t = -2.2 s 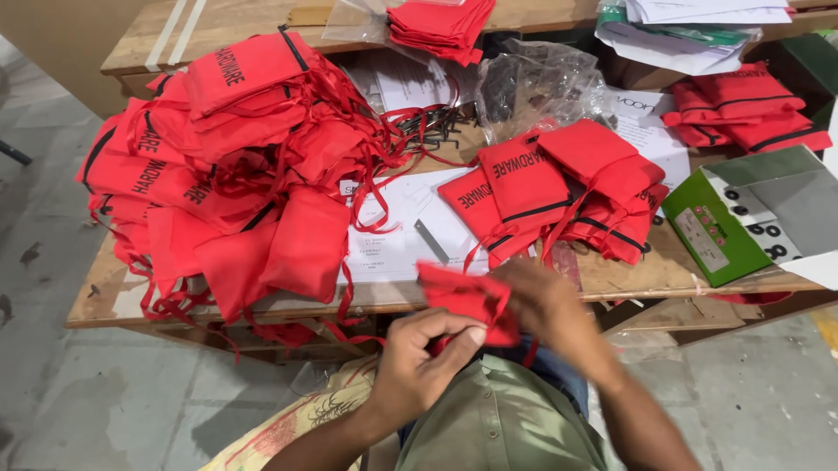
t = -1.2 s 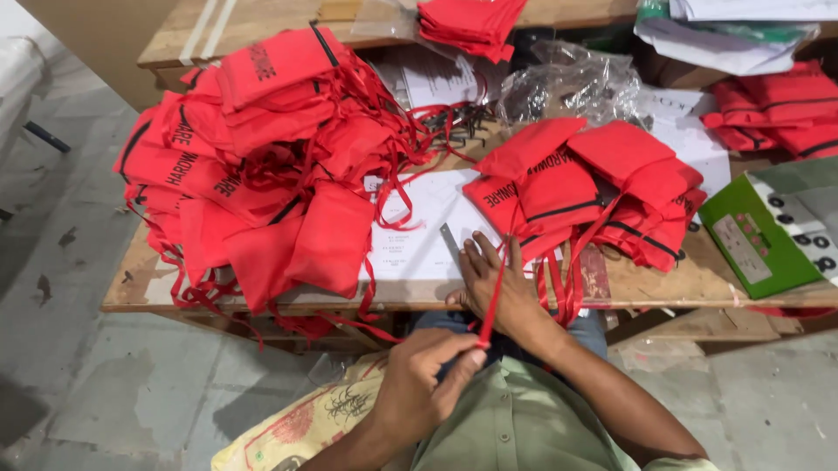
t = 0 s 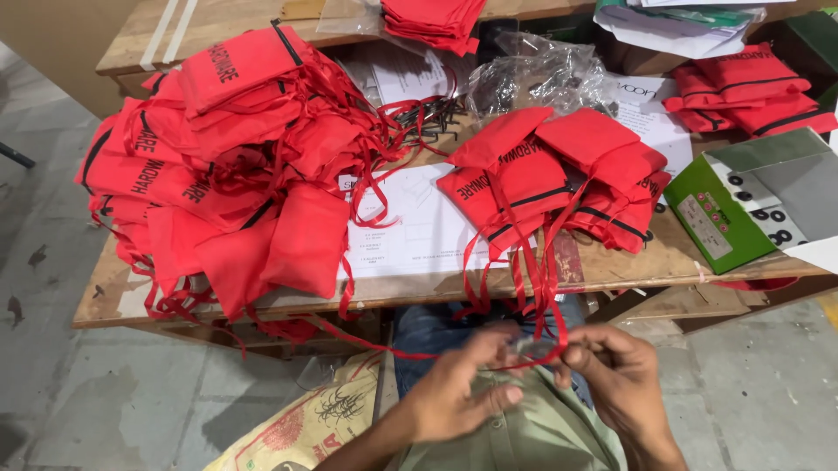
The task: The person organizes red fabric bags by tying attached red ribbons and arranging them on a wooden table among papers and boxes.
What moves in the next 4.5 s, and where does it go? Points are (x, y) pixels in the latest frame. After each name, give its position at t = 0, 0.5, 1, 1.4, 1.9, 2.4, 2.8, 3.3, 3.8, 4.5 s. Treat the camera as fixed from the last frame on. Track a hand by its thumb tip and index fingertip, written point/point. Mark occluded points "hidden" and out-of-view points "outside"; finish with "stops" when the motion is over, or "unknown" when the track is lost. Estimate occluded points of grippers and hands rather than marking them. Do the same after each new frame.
long red ribbon: (426, 356) (509, 387) (497, 382) (485, 341) (485, 333) (494, 340) (503, 337) (428, 336) (340, 343) hidden
metal cutter blade: (529, 349) (544, 403) (523, 385) (536, 333) (533, 332) (531, 322) (539, 332) (770, 344) (570, 308) (420, 258)
left hand: (521, 399)/(522, 350) (519, 420)/(540, 302) (471, 405)/(478, 267) (481, 379)/(461, 284) (474, 346)/(460, 294) (487, 345)/(470, 339) (496, 343)/(468, 337) (440, 340)/(428, 295) (404, 390)/(400, 356) (333, 365)/(323, 374)
right hand: (574, 355)/(565, 341) (566, 399)/(563, 392) (543, 384)/(531, 384) (561, 344)/(556, 338) (564, 346)/(565, 339) (558, 334)/(558, 333) (568, 342)/(566, 335) (779, 357)/(773, 370) (608, 324)/(610, 321) (421, 304)/(428, 278)

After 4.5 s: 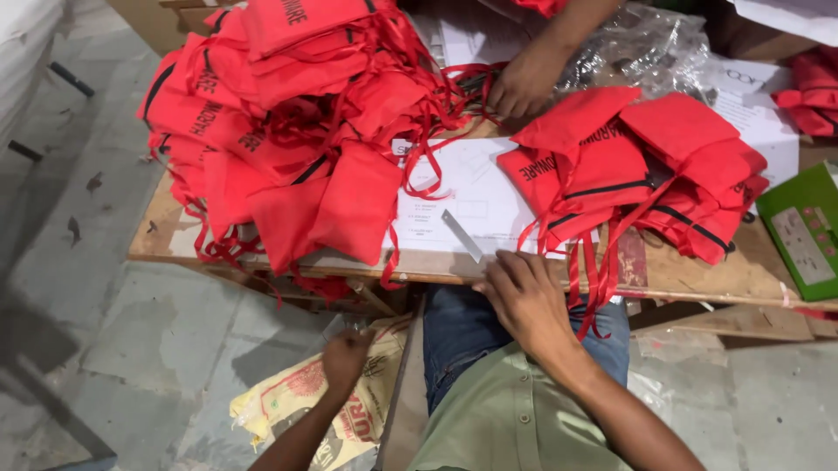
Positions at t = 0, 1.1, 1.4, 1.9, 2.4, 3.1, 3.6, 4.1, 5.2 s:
long red ribbon: hidden (437, 352) (461, 349) (535, 346) (499, 349) (565, 362) (558, 375) (472, 331) (439, 329)
left hand: (373, 334)/(362, 340) (486, 409)/(483, 400) (519, 387)/(527, 394) (509, 338)/(518, 337) (515, 353)/(525, 358) (553, 387)/(552, 366) (553, 359)/(579, 350) (568, 379)/(589, 364) (569, 365)/(587, 357)
right hand: (478, 290)/(489, 264) (494, 322)/(493, 308) (496, 344)/(473, 333) (605, 365)/(592, 354) (620, 375)/(607, 349) (605, 365)/(596, 363) (574, 372)/(568, 359) (581, 363)/(576, 353) (592, 355)/(582, 348)

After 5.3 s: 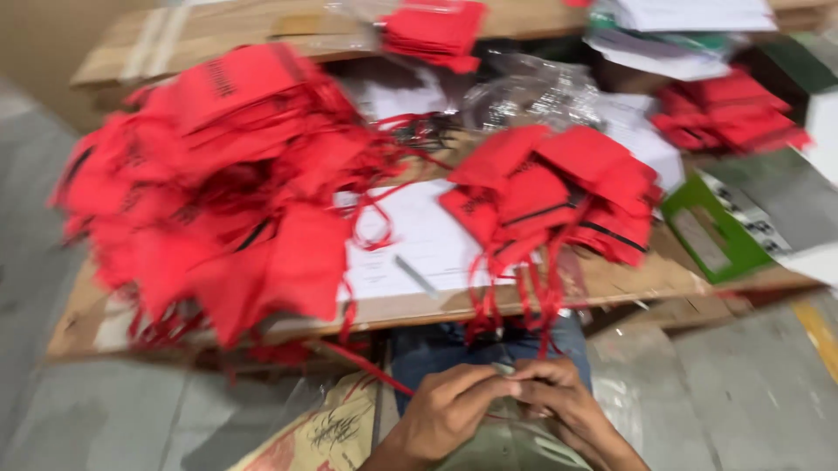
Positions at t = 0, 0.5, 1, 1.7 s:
long red ribbon: (380, 373) (433, 361) (414, 367) (522, 366)
left hand: (495, 398)/(511, 383) (489, 384)/(489, 398) (511, 401)/(515, 381) (550, 318)/(542, 337)
right hand: (518, 389)/(512, 385) (516, 403)/(516, 384) (517, 394)/(512, 396) (538, 372)/(539, 364)

